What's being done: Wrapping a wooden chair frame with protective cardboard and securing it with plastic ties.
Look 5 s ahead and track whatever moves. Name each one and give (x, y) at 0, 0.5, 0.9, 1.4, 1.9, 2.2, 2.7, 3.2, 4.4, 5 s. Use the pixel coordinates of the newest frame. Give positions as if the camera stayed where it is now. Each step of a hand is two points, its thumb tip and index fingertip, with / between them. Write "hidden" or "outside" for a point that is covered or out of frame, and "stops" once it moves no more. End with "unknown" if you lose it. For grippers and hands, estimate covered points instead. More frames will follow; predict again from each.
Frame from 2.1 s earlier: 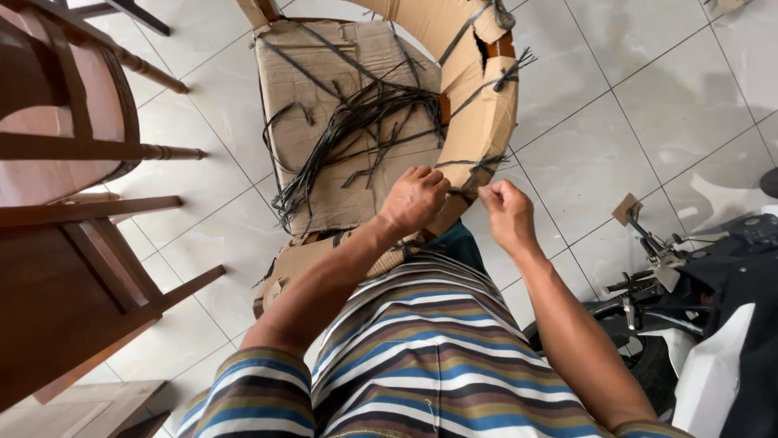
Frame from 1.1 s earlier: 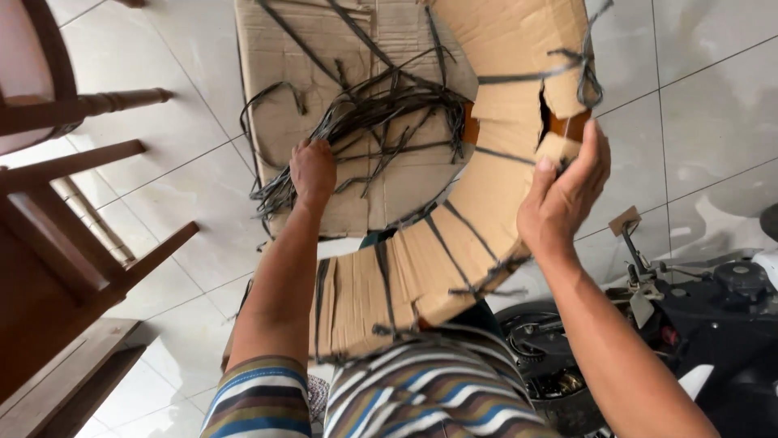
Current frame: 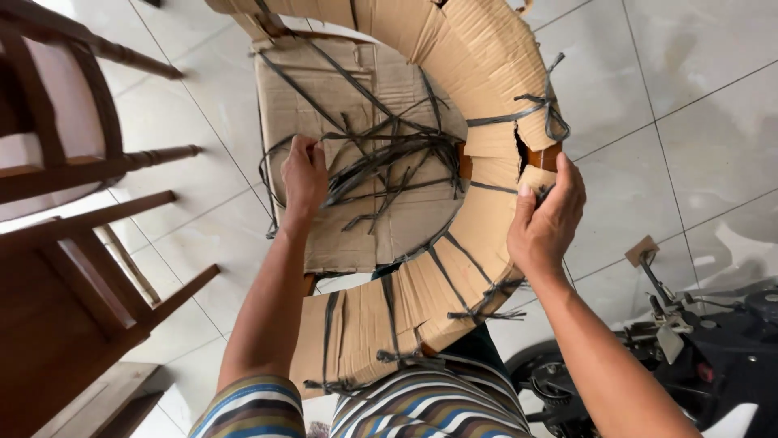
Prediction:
cardboard-wrapped wooden chair: (407, 189) (388, 202) stops
black plastic tie: (346, 136) (349, 237) (440, 333) (404, 396) (442, 429) outside outside (472, 368) (412, 260) (458, 360)
left hand: (311, 143)/(314, 147) (338, 262)/(333, 259) (404, 405)/(415, 357) (271, 331)/(297, 348) (266, 430)/(297, 420) outside outside (375, 296)/(372, 295) (409, 251)/(410, 260) (458, 349)/(460, 342)
right hand: (529, 184)/(564, 154) (502, 228)/(500, 226) (440, 346)/(414, 350) (496, 421)/(488, 432) outside outside outside (474, 387)/(467, 380) (460, 331)/(451, 334) (467, 376)/(468, 377)

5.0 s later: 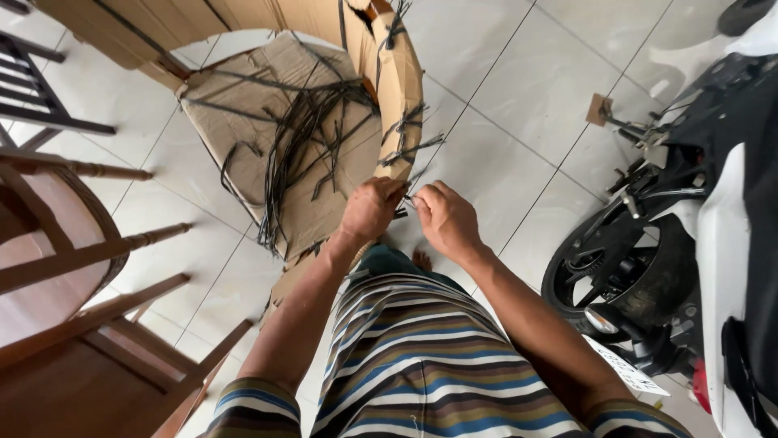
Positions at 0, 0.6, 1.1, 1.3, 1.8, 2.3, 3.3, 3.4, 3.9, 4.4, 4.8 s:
black plastic tie: (407, 198) (405, 187) (389, 188) (389, 191) (395, 187) (407, 186) (390, 172) (391, 171) (395, 178) stops
left hand: (404, 192)/(405, 188) (395, 187)/(389, 196) (388, 166)/(384, 178) (388, 167)/(388, 158) (373, 187)/(367, 197) (398, 192)/(401, 187) (384, 176)/(383, 163) (388, 187)/(378, 162) (390, 191)/(386, 163) (384, 180)/(385, 185) (389, 186)/(389, 184)
right hand: (417, 202)/(420, 204) (410, 184)/(412, 172) (393, 194)/(399, 202) (383, 199)/(384, 197) (407, 188)/(410, 192) (414, 184)/(416, 192) (395, 177)/(398, 178) (396, 176)/(400, 178) (390, 183)/(394, 185) (399, 179)/(395, 183) (397, 180)/(396, 183)

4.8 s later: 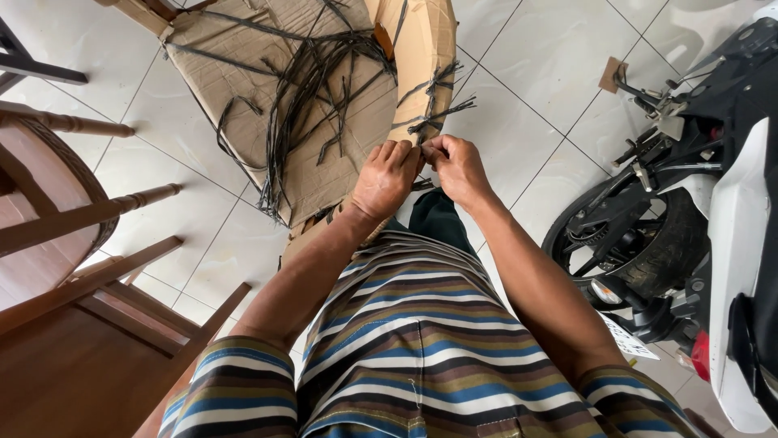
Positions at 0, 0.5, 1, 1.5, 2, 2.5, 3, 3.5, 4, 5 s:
cardboard-wrapped wooden chair: (332, 100) (332, 100) (321, 114) (301, 86) (309, 69) (329, 103) (335, 119) stops
black plastic tie: hidden hidden hidden hidden (259, 126) (240, 124) (337, 171) (437, 195) (488, 250) (474, 274)
left hand: (418, 155)/(418, 153) (409, 160)/(403, 163) (296, 211)/(301, 214) (270, 181)/(271, 180) (258, 147)/(261, 150) (213, 89)/(209, 82) (304, 134)/(305, 128) (269, 159)/(284, 160) (359, 168)/(389, 174) (435, 280)/(436, 272)
right hand: (422, 148)/(420, 151) (433, 160)/(429, 162) (430, 67)/(460, 32) (428, 68)/(449, 30) (422, 63)/(446, 26) (431, 75)/(458, 38) (356, 207)/(356, 221) (564, 204)/(552, 212) (549, 220)/(556, 205) (514, 271)/(511, 274)

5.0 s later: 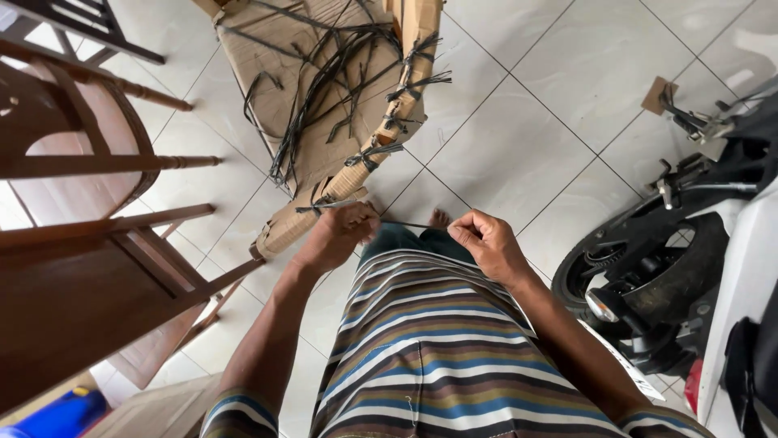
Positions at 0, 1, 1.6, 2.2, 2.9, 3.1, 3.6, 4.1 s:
black plastic tie: (413, 225) (434, 234) (361, 152) (345, 157) (346, 175) (334, 171) (303, 145) (341, 166)
left hand: (373, 225)/(379, 221) (237, 153)/(247, 166) (363, 162)/(359, 175) (329, 131)/(340, 140) (339, 164)/(343, 167) (346, 178)/(351, 184) (325, 153)/(319, 191) (336, 158)/(326, 178)
right hand: (451, 226)/(450, 230) (453, 201)/(456, 202) (373, 175)/(379, 171) (392, 199)/(394, 200) (353, 184)/(360, 191) (333, 173)/(341, 182) (349, 153)/(349, 135) (358, 161)/(366, 172)

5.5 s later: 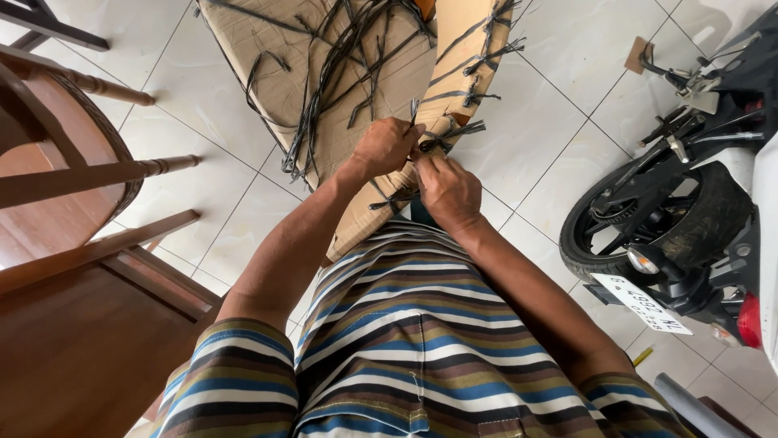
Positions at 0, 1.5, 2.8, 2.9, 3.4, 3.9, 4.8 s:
black plastic tie: (416, 146) (434, 170) (445, 170) (440, 160) (427, 150) (424, 145) (421, 156)
left hand: (425, 130)/(413, 154) (409, 134)/(410, 148) (436, 170)/(446, 165) (430, 173)/(442, 164) (433, 160)/(432, 158) (423, 170)/(425, 139) (417, 167)/(421, 159)
right hand: (415, 168)/(421, 167) (481, 182)/(471, 192) (469, 173)/(471, 186) (459, 165)/(460, 179) (444, 156)/(436, 151) (428, 150)/(435, 148) (426, 155)/(420, 157)

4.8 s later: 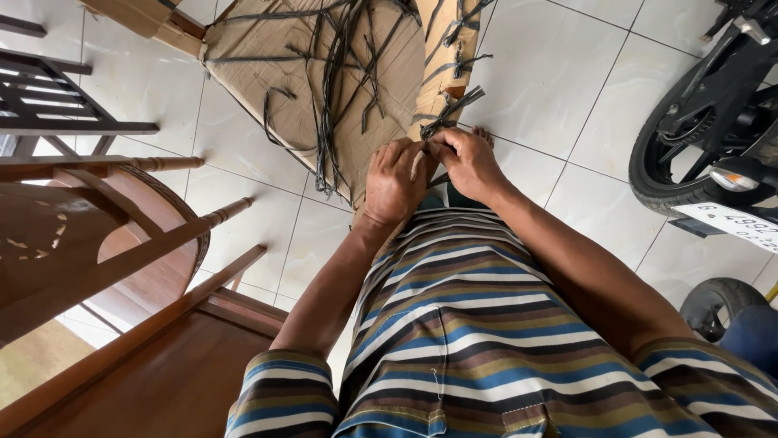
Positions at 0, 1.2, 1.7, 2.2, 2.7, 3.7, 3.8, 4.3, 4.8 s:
cardboard-wrapped wooden chair: (346, 73) (347, 85) (339, 62) (338, 9) (332, 23) (296, 45) (292, 41) (314, 13) outside
black plastic tie: hidden hidden hidden hidden hidden (334, 94) (328, 88) (272, 32) (339, 20)
left hand: (422, 156)/(423, 146) (402, 190)/(403, 185) (399, 185)/(396, 185) (386, 172)/(387, 182) (374, 170)/(368, 178) (349, 185)/(354, 199) (349, 185)/(353, 199) (352, 185)/(355, 199) (321, 5)/(337, 8)
right hand: (427, 141)/(423, 145) (501, 110)/(497, 103) outside outside/(423, 2) outside (334, 70)/(324, 87) (327, 73)/(322, 83) outside/(284, 15) outside/(369, 1)

